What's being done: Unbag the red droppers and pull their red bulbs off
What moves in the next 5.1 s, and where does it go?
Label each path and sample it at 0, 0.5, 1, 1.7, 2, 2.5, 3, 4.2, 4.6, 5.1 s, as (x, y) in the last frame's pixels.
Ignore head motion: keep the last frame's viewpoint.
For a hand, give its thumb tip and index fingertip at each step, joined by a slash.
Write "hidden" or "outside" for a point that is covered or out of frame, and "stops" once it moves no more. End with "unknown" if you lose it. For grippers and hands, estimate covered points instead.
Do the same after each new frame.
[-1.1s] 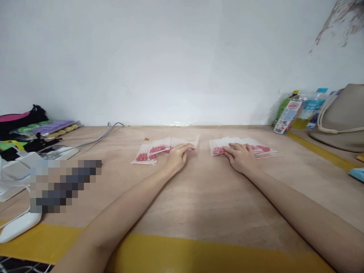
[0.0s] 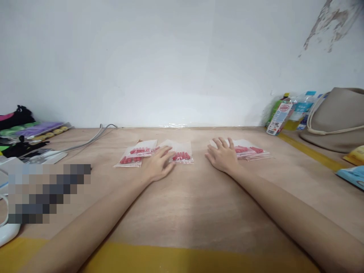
clear zip bag: (180, 152) (191, 152) (189, 151) (191, 152) (190, 151) (189, 153) (188, 152) (193, 163) stops
left hand: (172, 162)/(175, 152) (193, 161)/(192, 155) (195, 163)/(192, 159) (194, 159)/(195, 160) (193, 160)/(193, 162) (194, 163)/(193, 164) (192, 161)/(195, 165) (192, 166)/(195, 157) (191, 165)/(192, 156) (190, 165)/(191, 157)
right hand: (207, 153)/(208, 147) (204, 165)/(200, 157) (203, 156)/(202, 156) (199, 158)/(198, 160) (199, 160)/(199, 161) (198, 160)/(198, 163) (196, 161)/(196, 164) (204, 168)/(196, 159) (196, 162)/(196, 163) (200, 162)/(197, 160)

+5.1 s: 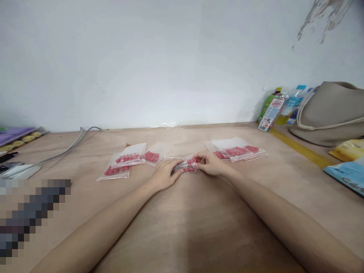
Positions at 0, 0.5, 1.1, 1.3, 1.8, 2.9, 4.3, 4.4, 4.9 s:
bunch of red-bulb droppers: (192, 162) (198, 161) (198, 159) (198, 159) (206, 152) (206, 154) stops
bunch of red-bulb droppers: hidden (185, 170) (185, 170) (185, 170) (185, 170) (185, 170) (184, 173) (186, 172) (197, 157)
left hand: (183, 170)/(184, 161) (180, 170)/(181, 159) (180, 170)/(184, 160) (180, 170)/(184, 160) (179, 170)/(182, 160) (180, 170)/(183, 161) (178, 176)/(183, 163) stops
right hand: (194, 166)/(190, 164) (200, 169)/(195, 157) (199, 164)/(195, 158) (197, 166)/(195, 158) (206, 155)/(208, 151) (208, 153)/(207, 152) (186, 180)/(188, 175) (189, 178)/(190, 174) (198, 159)/(199, 153)

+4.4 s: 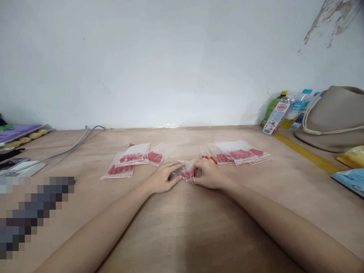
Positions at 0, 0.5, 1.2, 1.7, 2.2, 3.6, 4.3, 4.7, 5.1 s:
clear zip bag: (183, 171) (186, 168) (181, 175) (181, 181) (146, 159) (133, 156) stops
clear zip bag: (158, 154) (158, 154) (158, 154) (158, 154) (158, 154) (184, 159) stops
bunch of red-bulb droppers: (189, 174) (201, 158) (205, 158) stops
left hand: (181, 177)/(186, 164) (182, 177)/(184, 162) (181, 178)/(189, 169) (176, 171)/(174, 168) (145, 149)/(147, 146) (181, 168)/(182, 170) stops
right hand: (191, 179)/(193, 176) (201, 160)/(202, 155) (216, 158)/(210, 155) (208, 165)/(206, 162) (206, 169)/(204, 170) (190, 174)/(187, 168) (193, 168)/(189, 170) (191, 169)/(186, 170) (190, 168)/(187, 169)

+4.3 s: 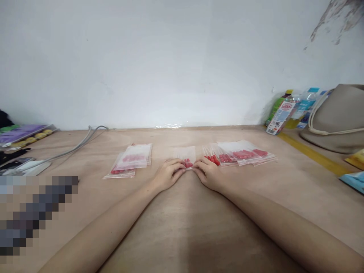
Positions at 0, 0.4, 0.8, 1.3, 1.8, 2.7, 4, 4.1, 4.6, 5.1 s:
clear zip bag: (184, 158) (184, 157) (184, 159) (184, 159) (184, 159) (183, 174) (180, 175) (180, 175) (176, 173) (176, 173)
bunch of red-bulb droppers: hidden hidden hidden hidden hidden hidden (195, 166) (197, 166) (211, 145) (201, 155)
left hand: (185, 170)/(187, 169) (186, 170)/(185, 171) (186, 168)/(187, 172) (187, 170)/(187, 172) (188, 170)/(188, 173) (182, 179)/(186, 167) (178, 183)/(180, 170) (179, 183)/(179, 170) (174, 182)/(174, 170) (174, 182)/(174, 170)
right hand: (196, 168)/(192, 171) (193, 170)/(188, 171) (192, 169)/(190, 170) (190, 169)/(191, 170) (190, 169)/(191, 171) (198, 171)/(194, 168) (192, 171)/(193, 165) (193, 170)/(195, 165) (214, 142)/(214, 140) (201, 162)/(197, 161)

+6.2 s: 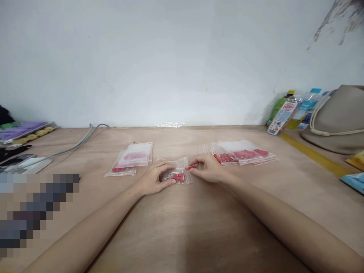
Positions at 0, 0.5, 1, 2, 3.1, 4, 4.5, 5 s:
bunch of red-bulb droppers: (179, 177) (180, 177) (181, 177) (187, 176) (185, 173) (199, 173) (222, 136) (207, 153)
right hand: (192, 170)/(188, 168) (186, 176)/(179, 173) (187, 175)/(180, 170) (186, 181)/(184, 176) (185, 178)/(183, 172) (204, 178)/(198, 169) (221, 136)/(220, 134) (206, 158)/(202, 159)

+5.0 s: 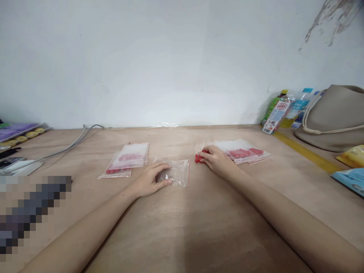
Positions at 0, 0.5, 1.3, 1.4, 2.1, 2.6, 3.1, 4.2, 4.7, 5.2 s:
clear zip bag: (131, 155) (131, 155) (131, 155) (131, 155) (131, 155) (131, 155) (131, 155) (146, 153) (150, 154) (150, 154)
clear zip bag: (175, 173) (174, 173) (174, 173) (174, 173) (174, 173) (173, 172) (174, 184) (145, 151) (150, 154) (150, 154)
zip bag of red droppers: (130, 156) (130, 156) (130, 156) (130, 156) (130, 156) (130, 156) (130, 156) hidden (122, 155) (127, 154)
red-bulb dropper: hidden (189, 153) (174, 140) (174, 140) (195, 156) stops
left hand: (171, 181)/(173, 168) (171, 181)/(173, 167) (173, 143)/(173, 142) (173, 142)/(173, 142) (192, 152)/(190, 153) (180, 181)/(185, 167) (170, 171)/(168, 168) (138, 145)/(138, 143) (148, 151)/(147, 148) (126, 151)/(119, 146)
right hand: (203, 158)/(198, 159) (203, 154)/(198, 151) (202, 167)/(203, 169) (205, 170)/(206, 172) (206, 170)/(206, 171) (193, 197)/(184, 182) (195, 190)/(191, 185) (197, 188)/(195, 185) stops

